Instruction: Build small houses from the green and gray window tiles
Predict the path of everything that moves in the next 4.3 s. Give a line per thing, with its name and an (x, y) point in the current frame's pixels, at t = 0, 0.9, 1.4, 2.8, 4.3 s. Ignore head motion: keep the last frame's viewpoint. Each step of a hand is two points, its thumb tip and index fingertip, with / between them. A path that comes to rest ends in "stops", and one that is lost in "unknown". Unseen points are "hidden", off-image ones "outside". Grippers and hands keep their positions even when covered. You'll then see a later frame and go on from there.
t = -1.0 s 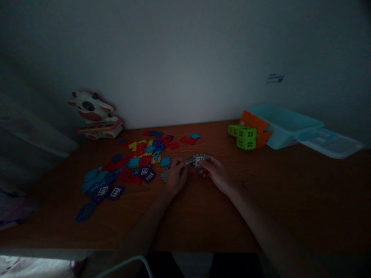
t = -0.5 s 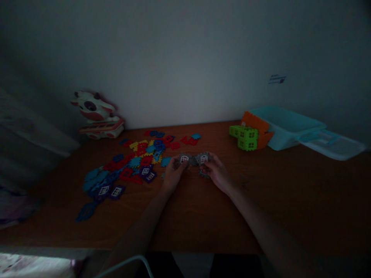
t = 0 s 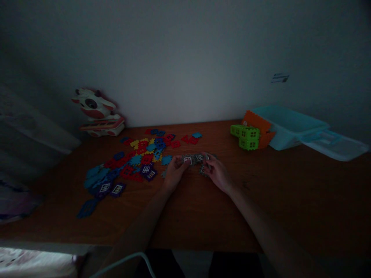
gray window tile: (200, 158) (204, 162) (205, 160) (211, 161) (204, 162)
left hand: (190, 160)/(184, 159) (193, 163)/(188, 160) (194, 164)/(189, 160) (194, 164)/(189, 161) (194, 163)/(195, 162)
right hand: (206, 160)/(202, 153) (199, 162)/(202, 163) (200, 160)/(201, 159) (209, 164)/(204, 151) (200, 161)/(201, 163)

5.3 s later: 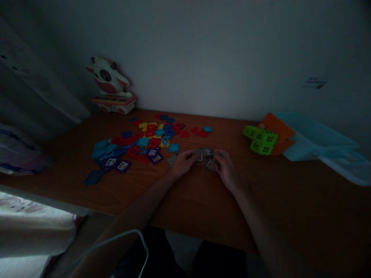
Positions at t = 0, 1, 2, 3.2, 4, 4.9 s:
gray window tile: (199, 156) (198, 156) (199, 158) (194, 162) (192, 173) (195, 174)
gray window tile: (213, 156) (212, 157) (212, 158) (210, 167) (208, 178) (210, 179)
left hand: (202, 154)/(202, 156) (204, 158)/(202, 158) (206, 159)/(204, 162) (205, 165)/(203, 164) (201, 173)/(198, 176) (204, 177)/(203, 176)
right hand: (216, 154)/(213, 151) (209, 157)/(209, 157) (208, 157)/(207, 161) (203, 168)/(202, 166) (208, 194)/(212, 183) (209, 185)/(211, 186)

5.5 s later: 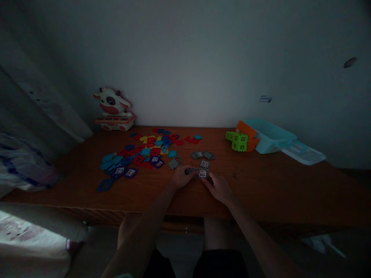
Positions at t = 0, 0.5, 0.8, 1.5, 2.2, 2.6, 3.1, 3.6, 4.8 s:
gray window tile: (191, 171) (190, 171) (190, 170) (190, 170) (192, 151) (190, 152) (189, 152) (192, 153) (195, 155)
gray window tile: (203, 174) (202, 174) (202, 173) (203, 171) (202, 150) (200, 151) (200, 150) (202, 152) (201, 152)
gray window tile: (200, 154) (200, 154) (200, 154) (200, 154) hidden hidden (212, 151) (210, 155) (207, 158)
left hand: (198, 172)/(197, 172) (198, 172)/(197, 172) (199, 172)/(197, 172) (198, 171)/(198, 172) (199, 149)/(196, 151) (197, 149)/(196, 152) (197, 149)/(195, 150) (200, 152)/(198, 153) (200, 155)/(201, 157)
right hand: (202, 178)/(204, 179) (202, 178)/(205, 180) (203, 178)/(205, 179) (212, 172)/(208, 176) (207, 156)/(208, 151) (209, 155)/(212, 151) (210, 151)/(212, 152) (206, 153)/(205, 154) (201, 158)/(202, 160)

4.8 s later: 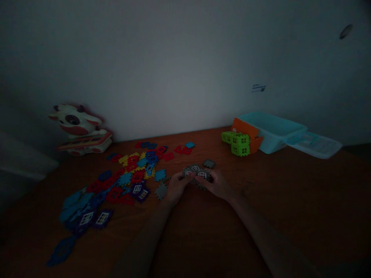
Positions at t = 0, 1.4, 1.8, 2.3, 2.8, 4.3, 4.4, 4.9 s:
gray window tile: (188, 174) (180, 174) (180, 174) (178, 170) (180, 171) stops
gray window tile: (203, 175) (201, 176) (204, 168) (204, 165) (205, 166) (208, 169) stops
left hand: (193, 173)/(195, 175) (181, 165)/(182, 165) (182, 164)/(183, 164) (187, 167)/(185, 166) (189, 168)/(186, 169) (189, 170)/(188, 172) stops
right hand: (196, 177)/(197, 180) (197, 178)/(196, 175) (200, 168)/(200, 163) (202, 163)/(201, 164) (202, 163)/(201, 166) (198, 167)/(202, 172) stops

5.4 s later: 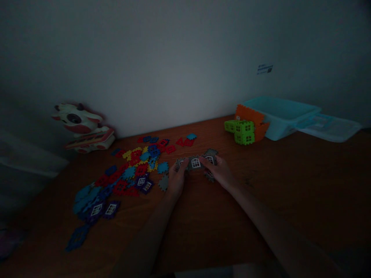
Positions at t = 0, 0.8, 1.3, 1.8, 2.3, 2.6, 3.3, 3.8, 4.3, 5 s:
gray window tile: (180, 164) (185, 159) (183, 159) (182, 159) (182, 159) (177, 158) stops
gray window tile: (195, 163) (198, 158) (197, 158) (196, 158) (195, 158) (190, 157) (185, 155) stops
gray window tile: (209, 161) (212, 157) (211, 158) (209, 158) (208, 158) (203, 157) (198, 156) stops
gray window tile: (210, 175) (210, 175) (210, 175) (210, 175) (210, 175) (210, 175) (210, 170) (203, 173) (208, 159) (211, 153)
left hand: (188, 159)/(189, 161) (193, 161)/(193, 164) (192, 160)/(191, 166) (192, 160)/(190, 161) (192, 161)/(192, 160) (187, 159)/(186, 160) (182, 156)/(180, 159) stops
right hand: (199, 157)/(203, 163) (203, 153)/(206, 161) (200, 159)/(206, 163) (198, 159)/(205, 160) (198, 160)/(202, 161) (197, 165)/(200, 158) (209, 177)/(206, 168) (203, 181)/(200, 163) (204, 163)/(204, 152) (207, 151)/(207, 152)

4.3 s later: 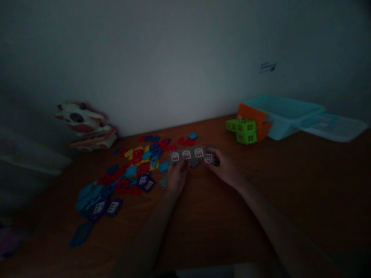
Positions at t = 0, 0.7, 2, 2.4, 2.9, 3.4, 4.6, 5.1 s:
gray window tile: (175, 157) (177, 156) (184, 160) (187, 162) (190, 162) hidden (178, 167) (177, 168)
gray window tile: (187, 154) (189, 155) (195, 160) (196, 162) (197, 162) (196, 161) (186, 164) (185, 164)
gray window tile: (199, 153) (201, 153) (207, 159) (208, 160) (208, 162) (205, 160) (195, 158) (194, 158)
left hand: (184, 157)/(179, 157) (185, 158)/(182, 159) (180, 155)/(188, 156) (186, 155)/(192, 157) (192, 163)/(193, 158) unknown
right hand: (205, 162)/(205, 152) (209, 150)/(209, 151) (205, 157)/(205, 158) (205, 158)/(206, 160) (204, 161)/(206, 163) (203, 160)/(204, 159) (212, 150)/(210, 152) (207, 154)/(208, 153)

